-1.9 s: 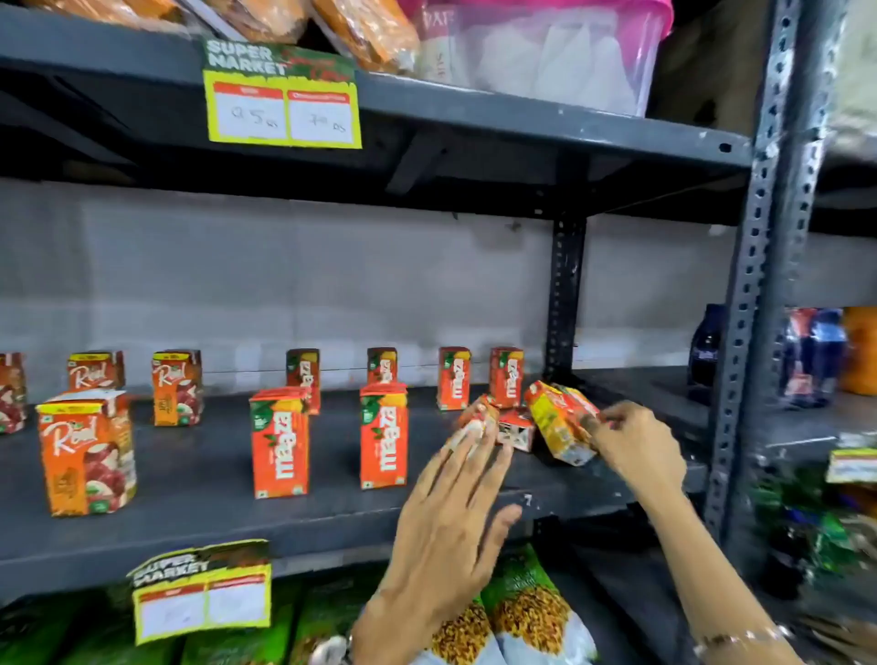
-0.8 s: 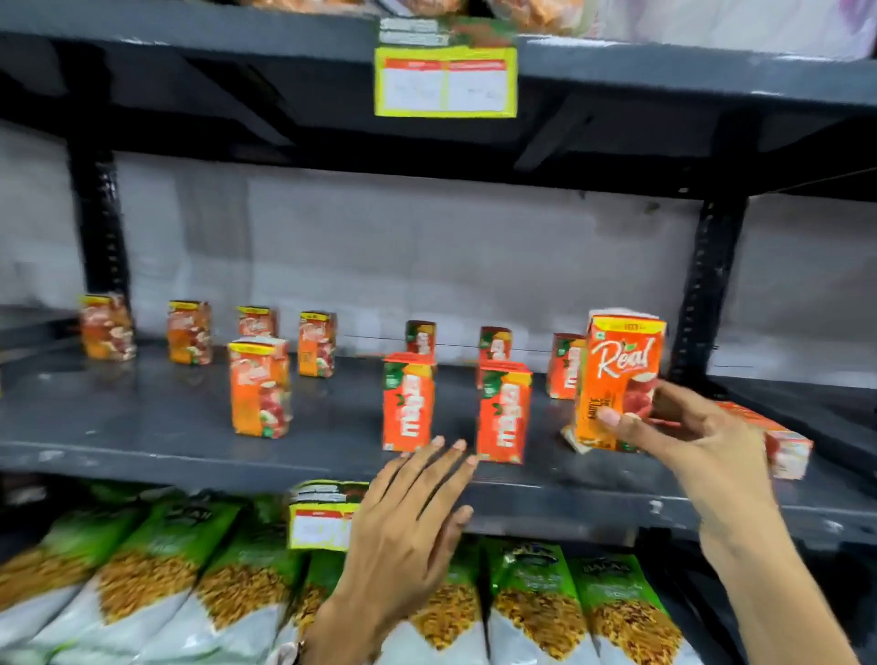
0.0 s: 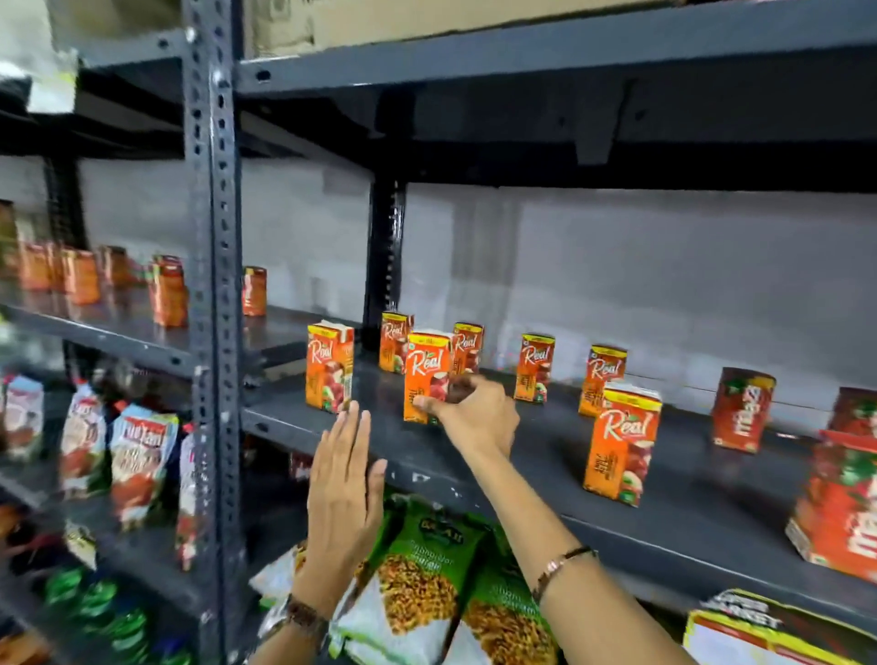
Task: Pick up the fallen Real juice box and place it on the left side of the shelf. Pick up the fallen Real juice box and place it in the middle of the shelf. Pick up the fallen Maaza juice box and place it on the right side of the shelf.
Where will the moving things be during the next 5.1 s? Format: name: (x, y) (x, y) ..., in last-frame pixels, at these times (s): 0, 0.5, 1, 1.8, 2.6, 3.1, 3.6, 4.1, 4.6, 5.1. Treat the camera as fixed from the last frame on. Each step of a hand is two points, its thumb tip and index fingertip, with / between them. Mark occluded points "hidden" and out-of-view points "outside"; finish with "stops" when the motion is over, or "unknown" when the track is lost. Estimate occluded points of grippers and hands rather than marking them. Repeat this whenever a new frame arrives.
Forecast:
orange Real apple juice box: hidden hidden hidden outside outside (604, 367) (494, 406) (496, 409) (496, 409) hidden
left hand: (379, 453)/(364, 409) (375, 456)/(350, 410) (780, 570)/(758, 482) outside outside (448, 471)/(434, 423) (442, 461)/(423, 416) (452, 487)/(432, 433) outside outside
right hand: (413, 393)/(444, 383) (432, 407)/(469, 381) outside outside outside (578, 424)/(623, 384) (486, 433)/(514, 399) (544, 464)/(571, 410) outside outside

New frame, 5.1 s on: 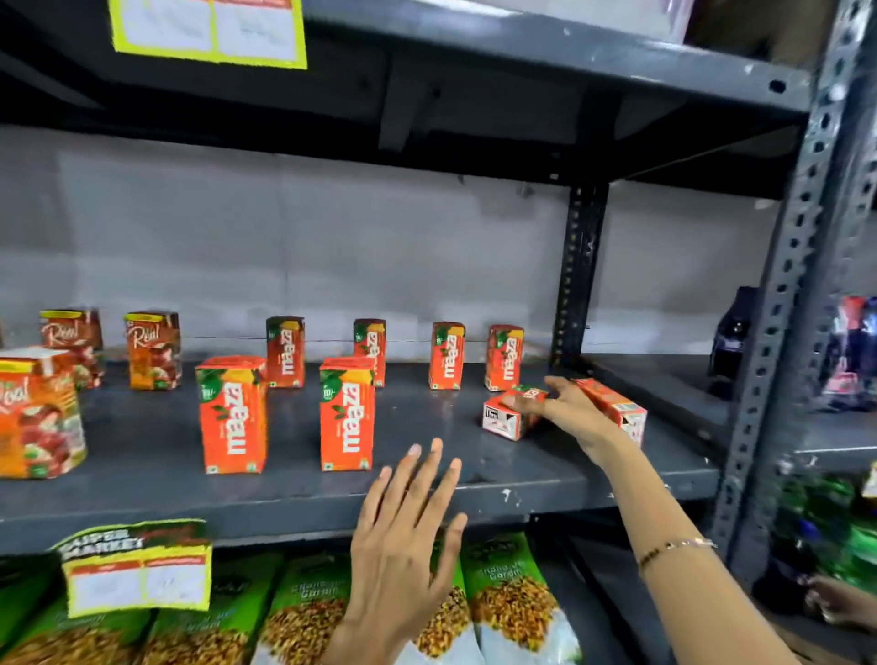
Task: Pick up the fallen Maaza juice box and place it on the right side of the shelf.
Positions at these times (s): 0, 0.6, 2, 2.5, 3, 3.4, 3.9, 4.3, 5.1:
red-orange Maaza juice box: (513, 413) (492, 390) (467, 412) (467, 412) (467, 412) (467, 412) (467, 412) (467, 412) (459, 410)
red-orange Maaza juice box: (612, 410) (612, 410) (601, 412) (601, 411) (575, 415) (575, 411) (581, 401) (533, 407) (542, 407)
left hand: (459, 514)/(454, 453) (443, 508)/(439, 457) (375, 512)/(370, 457) (374, 510)/(368, 462) (376, 513)/(370, 465) (375, 512)/(369, 466) (375, 514)/(373, 455) (377, 514)/(370, 465) (490, 453)/(452, 400)
right hand: (504, 400)/(537, 379) (486, 408)/(504, 333) (588, 407)/(614, 397) (600, 399)/(603, 398) (571, 395)/(595, 393) (571, 416)/(583, 416) (559, 426)/(593, 394) (520, 437)/(543, 397) (539, 451)/(539, 405)

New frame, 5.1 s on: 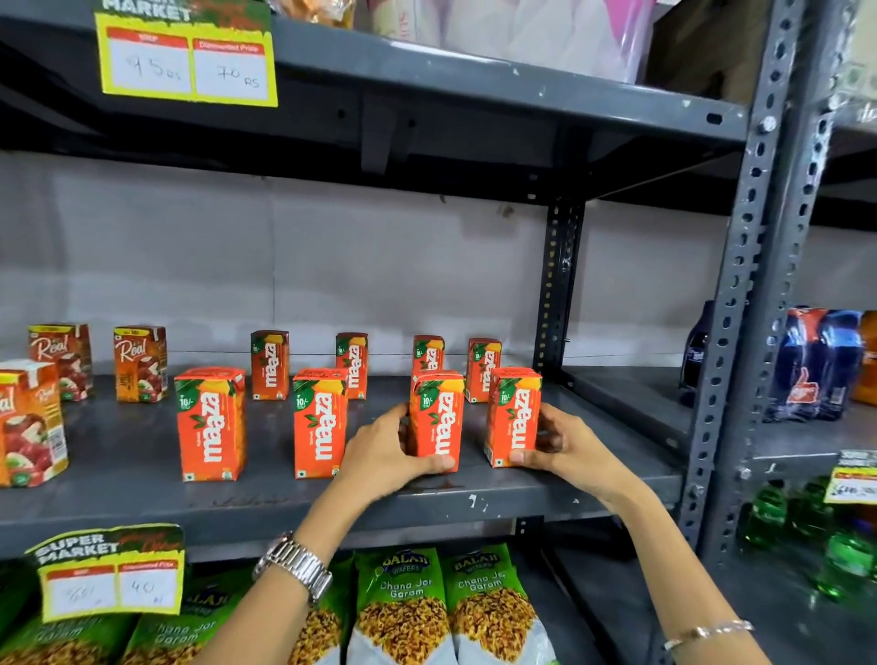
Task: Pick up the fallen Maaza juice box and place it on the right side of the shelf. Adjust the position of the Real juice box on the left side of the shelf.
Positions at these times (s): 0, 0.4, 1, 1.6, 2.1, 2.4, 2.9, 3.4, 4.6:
left hand: (459, 461)/(426, 410) (463, 463)/(429, 405) (449, 458)/(416, 411) (433, 457)/(400, 412) (425, 473)/(407, 412) (341, 522)/(337, 462) outside outside outside
right hand: (509, 459)/(511, 415) (512, 458)/(517, 416) (507, 462)/(520, 418) (518, 459)/(519, 422) (517, 458)/(518, 422) (536, 433)/(564, 401) outside outside outside

